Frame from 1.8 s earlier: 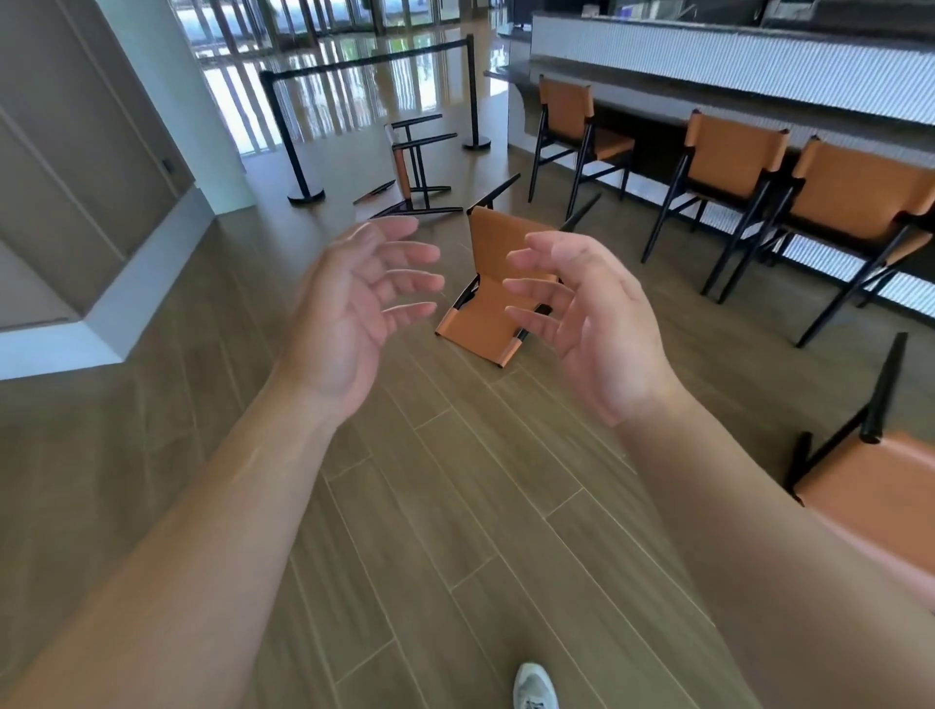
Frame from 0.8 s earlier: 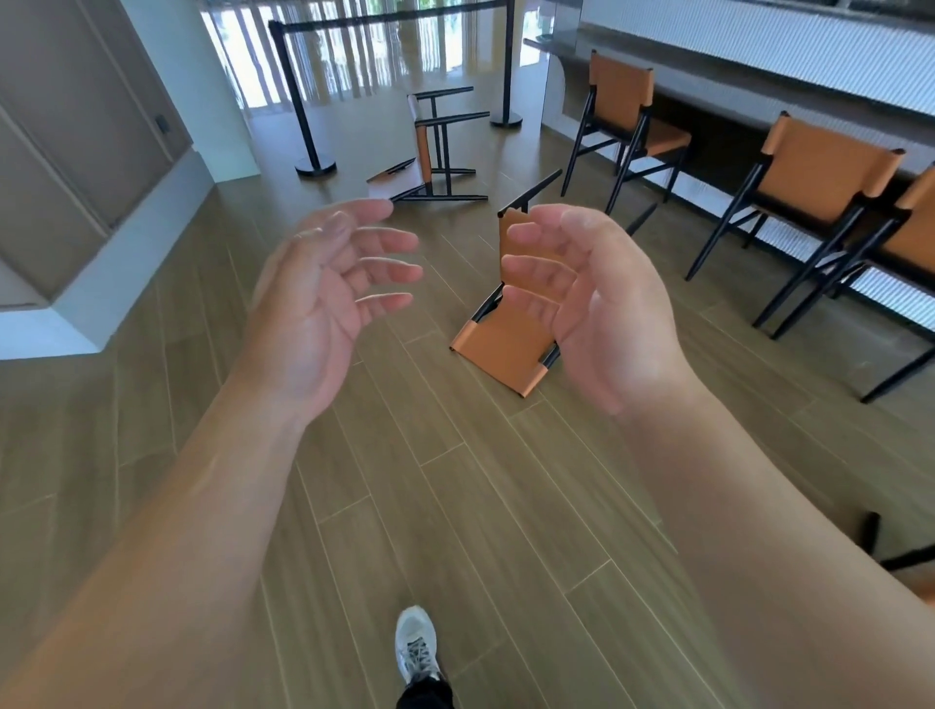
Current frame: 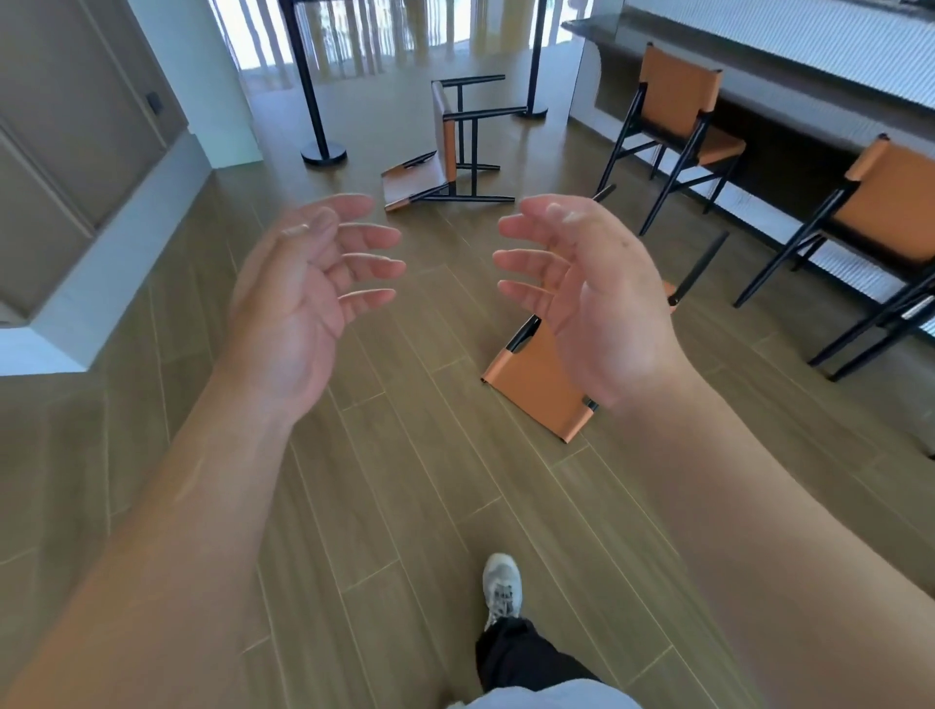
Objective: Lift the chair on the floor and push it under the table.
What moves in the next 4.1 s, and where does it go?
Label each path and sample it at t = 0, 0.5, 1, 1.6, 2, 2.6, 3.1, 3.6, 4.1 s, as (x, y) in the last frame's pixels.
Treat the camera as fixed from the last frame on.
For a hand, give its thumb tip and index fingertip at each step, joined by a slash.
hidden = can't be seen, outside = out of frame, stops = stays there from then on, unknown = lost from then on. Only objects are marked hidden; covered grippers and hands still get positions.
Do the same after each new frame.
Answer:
left hand: (330, 217)/(373, 206) (416, 58)/(432, 61) (368, 33)/(381, 36) outside outside outside outside outside outside
right hand: (549, 218)/(518, 212) (534, 82)/(516, 83) (460, 44)/(448, 46) outside outside outside outside outside outside

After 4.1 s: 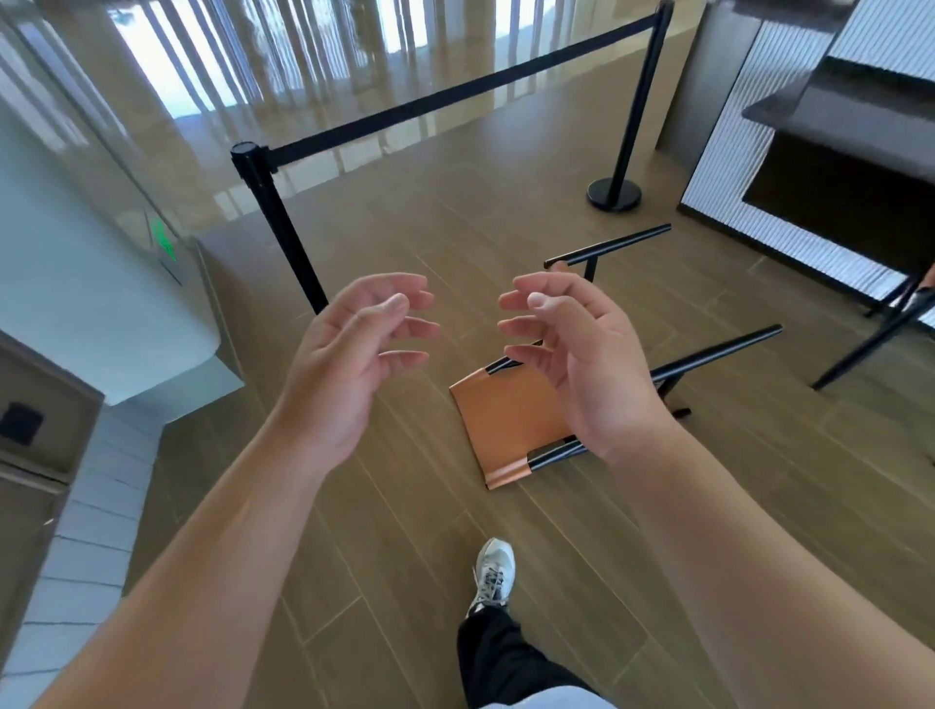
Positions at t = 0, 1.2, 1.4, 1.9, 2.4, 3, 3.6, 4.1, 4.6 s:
left hand: (405, 301)/(429, 285) (493, 165)/(507, 159) (464, 159)/(478, 153) (465, 236)/(475, 234) (476, 358)/(486, 360) (476, 383)/(491, 380) (454, 391)/(482, 385) (454, 400)/(479, 395) (457, 400)/(478, 405)
right hand: (531, 301)/(513, 291) (535, 161)/(532, 157) (491, 158)/(491, 153) (473, 237)/(478, 232) (493, 393)/(499, 390) (512, 465)/(522, 460) (488, 484)/(506, 468) (481, 468)/(499, 444) (488, 468)/(497, 442)

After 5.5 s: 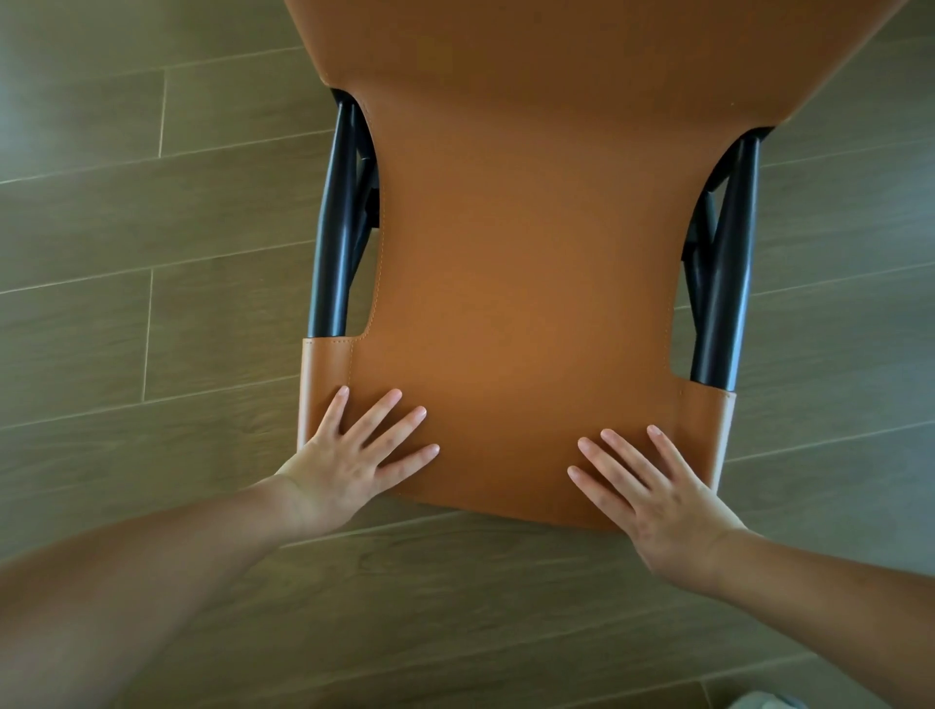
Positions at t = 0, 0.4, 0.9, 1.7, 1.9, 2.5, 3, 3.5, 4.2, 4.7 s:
orange leather chair with black frame: (538, 183) (535, 159) (547, 93) outside outside outside outside outside outside outside
left hand: (355, 468)/(430, 438) (345, 470)/(432, 442) (305, 443)/(415, 405) unknown
right hand: (656, 538)/(586, 463) (652, 521)/(585, 451) (732, 493)/(665, 428) unknown

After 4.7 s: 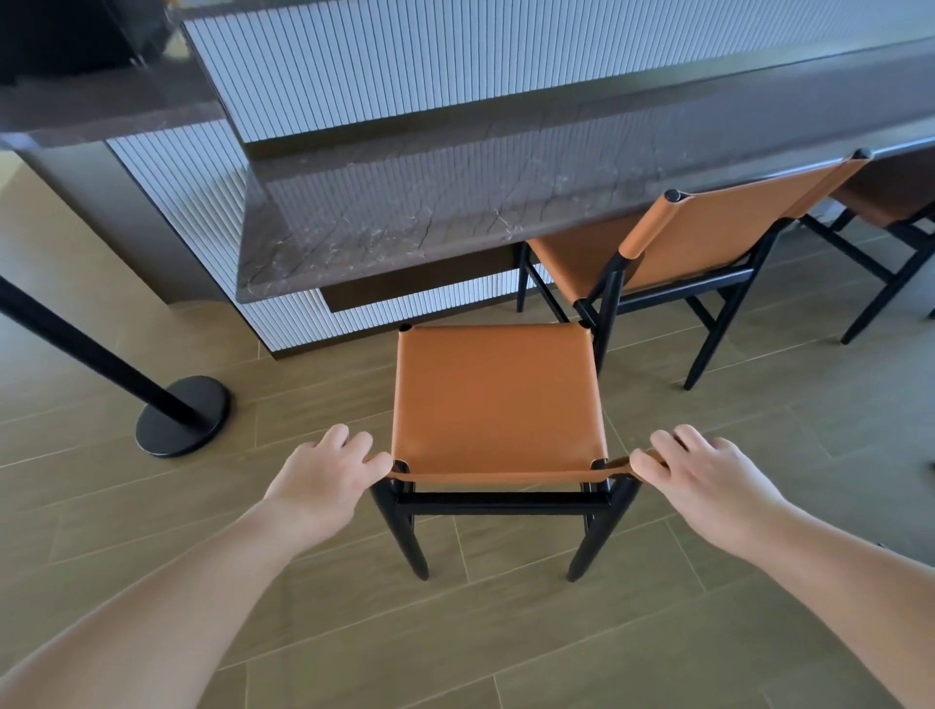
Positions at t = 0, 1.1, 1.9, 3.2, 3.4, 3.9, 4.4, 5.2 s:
orange leather chair with black frame: (500, 424) (517, 256) (515, 203) (481, 217) (495, 223) (523, 218) (528, 213) (469, 234)
left hand: (304, 501)/(357, 478) (354, 322)/(378, 297) (383, 213)/(394, 206) (347, 253)/(354, 232) (364, 267)/(371, 244) (411, 277)/(419, 253) (400, 251)/(412, 230) (342, 259)/(346, 249)
right hand: (710, 496)/(647, 455) (668, 227)/(621, 210) (648, 171)/(605, 157) (617, 184)/(577, 163) (624, 180)/(586, 165) (643, 177)/(610, 163) (644, 202)/(617, 180) (591, 238)/(565, 213)

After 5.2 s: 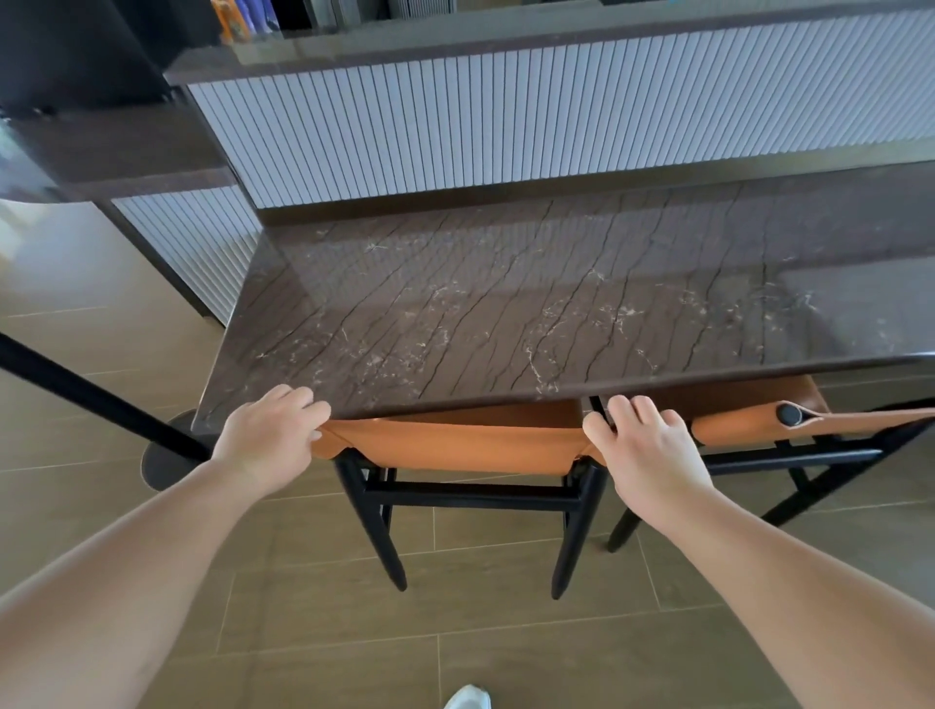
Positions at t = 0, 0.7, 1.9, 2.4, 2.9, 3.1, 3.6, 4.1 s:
orange leather chair with black frame: (465, 453) (475, 483) (468, 464) (494, 509) stops
left hand: (300, 442)/(301, 439) (297, 525)/(302, 519) (324, 480)/(327, 476) (395, 475)/(388, 441) (427, 499)/(450, 491) (416, 515)/(453, 503) (665, 698)/(717, 698) unknown
right hand: (646, 468)/(614, 427) (658, 538)/(615, 493) (643, 459)/(611, 435) (567, 466)/(576, 419) (652, 494)/(638, 482) (692, 539)/(666, 518) outside unknown

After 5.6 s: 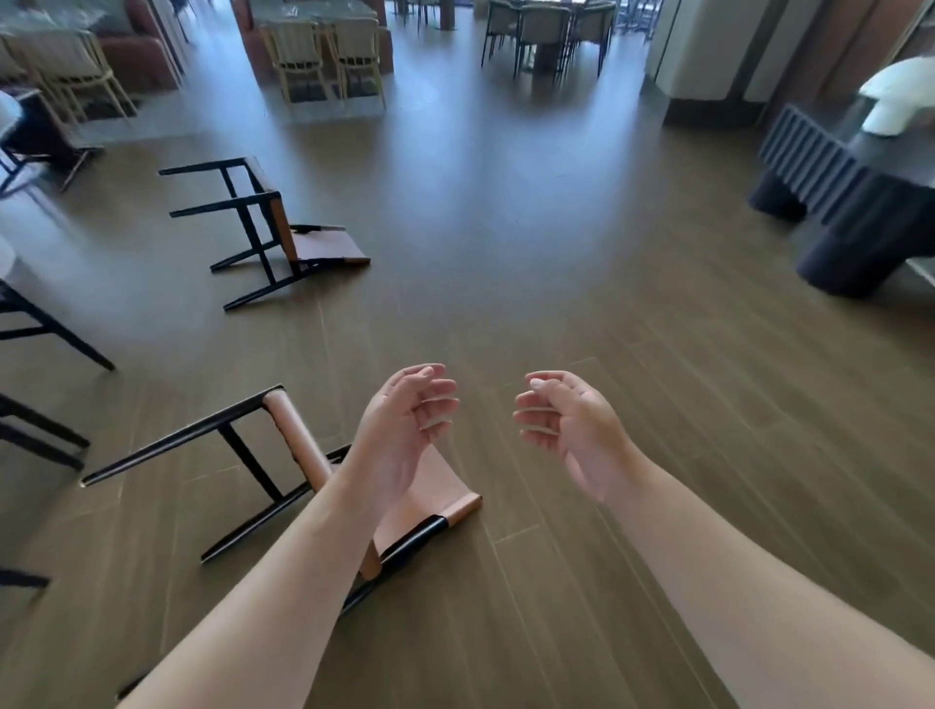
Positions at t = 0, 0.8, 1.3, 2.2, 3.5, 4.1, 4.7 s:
left hand: (431, 376)/(445, 370) (558, 226)/(568, 222) (471, 204)/(478, 199) (315, 227)/(316, 224) (356, 398)/(354, 398) (395, 469)/(394, 469) (453, 469)/(425, 476)
right hand: (531, 385)/(527, 382) (621, 227)/(618, 226) (531, 197)/(526, 197) (344, 215)/(339, 219) (358, 391)/(359, 393) (392, 461)/(392, 464) (434, 449)/(420, 465)

